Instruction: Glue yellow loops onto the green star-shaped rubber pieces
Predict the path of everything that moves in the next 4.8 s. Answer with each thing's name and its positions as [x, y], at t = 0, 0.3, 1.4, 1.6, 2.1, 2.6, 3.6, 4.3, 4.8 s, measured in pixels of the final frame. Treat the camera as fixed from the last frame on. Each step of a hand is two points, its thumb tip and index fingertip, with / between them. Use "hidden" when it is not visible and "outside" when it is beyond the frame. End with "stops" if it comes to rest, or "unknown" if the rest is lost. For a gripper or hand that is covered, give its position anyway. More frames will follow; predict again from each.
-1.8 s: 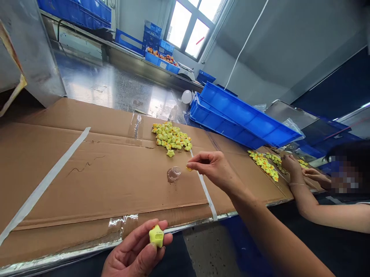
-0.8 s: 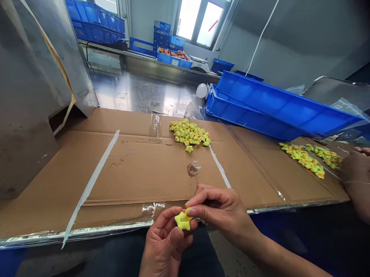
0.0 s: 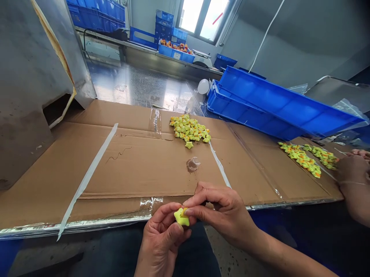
green rubber star: [182, 218] [182, 218] [184, 217] [183, 219] [184, 227] [186, 222] [181, 230] [180, 227] [180, 225]
yellow loop: [185, 212] [185, 214] [185, 208] [183, 208] [187, 216] [182, 231] [189, 222] [196, 232] [187, 215]
left hand: [188, 222]/[179, 205] [188, 221]/[181, 207] [186, 212]/[183, 205] [186, 213]/[186, 207] [185, 219]/[191, 216] [184, 230]/[181, 209] [192, 236]/[176, 216] unknown
right hand: [184, 207]/[183, 208] [185, 210]/[183, 213] [194, 196]/[186, 184] [200, 194]/[190, 188] [203, 211]/[193, 208] [218, 218]/[214, 206] [208, 238]/[195, 231] [219, 247]/[214, 243] [210, 233]/[199, 221]

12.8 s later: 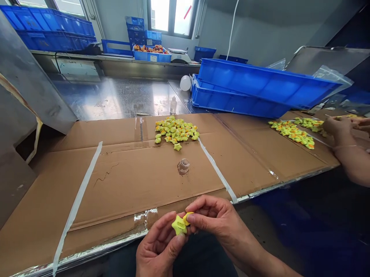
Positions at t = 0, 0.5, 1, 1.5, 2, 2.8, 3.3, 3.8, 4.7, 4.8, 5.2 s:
green rubber star: [180, 225] [179, 228] [181, 231] [181, 233] [181, 234] [177, 235] [173, 236] [169, 236] [167, 235] stops
yellow loop: [188, 219] [188, 222] [188, 224] [188, 227] [190, 227] [189, 226] [192, 159] [182, 161] stops
left hand: [186, 234]/[174, 215] [186, 238]/[172, 217] [186, 240]/[176, 219] [186, 245]/[178, 222] [187, 244]/[177, 223] [180, 233]/[173, 223] unknown
right hand: [186, 216]/[186, 212] [187, 221]/[186, 218] [186, 222]/[187, 220] [186, 220]/[189, 220] [187, 223]/[189, 224] [188, 220]/[188, 221] [194, 156]/[191, 156] [185, 157]/[183, 160] stops

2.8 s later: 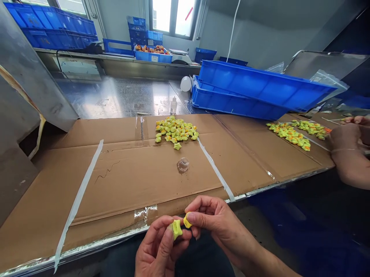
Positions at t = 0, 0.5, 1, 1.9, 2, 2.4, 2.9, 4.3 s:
green rubber star: [176, 229] [172, 230] [169, 230] [167, 229] [167, 229] [165, 227] hidden hidden
yellow loop: [187, 221] [191, 157] [182, 159] [184, 161] [184, 161] [183, 161] [188, 159] [193, 157]
right hand: [187, 215]/[187, 216] [193, 155]/[191, 155] [185, 156]/[182, 159] [185, 156]/[182, 159] [185, 156]/[182, 159] [186, 157]/[182, 161] [186, 154]/[187, 156] [192, 153]/[192, 155]

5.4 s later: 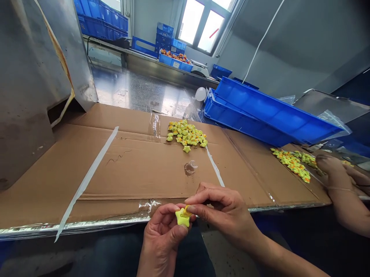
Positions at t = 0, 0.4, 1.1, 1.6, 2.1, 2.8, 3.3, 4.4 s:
green rubber star: [183, 218] [183, 219] [184, 222] [182, 221] [182, 224] [184, 223] [183, 236] [175, 223]
yellow loop: [186, 211] [187, 212] [187, 216] [183, 214] [184, 214] [190, 215] [190, 227] [176, 213]
left hand: [189, 223]/[178, 210] [189, 223]/[177, 210] [190, 226]/[179, 214] [190, 222]/[179, 213] [184, 224]/[183, 212] [194, 232]/[175, 218] [192, 240]/[185, 233] [184, 228]/[173, 214]
right hand: [187, 206]/[186, 206] [188, 207]/[185, 206] [187, 212]/[184, 214] [184, 213]/[182, 211] [196, 208]/[191, 197] [214, 226]/[216, 214] [201, 242]/[196, 231] [215, 225]/[212, 212]

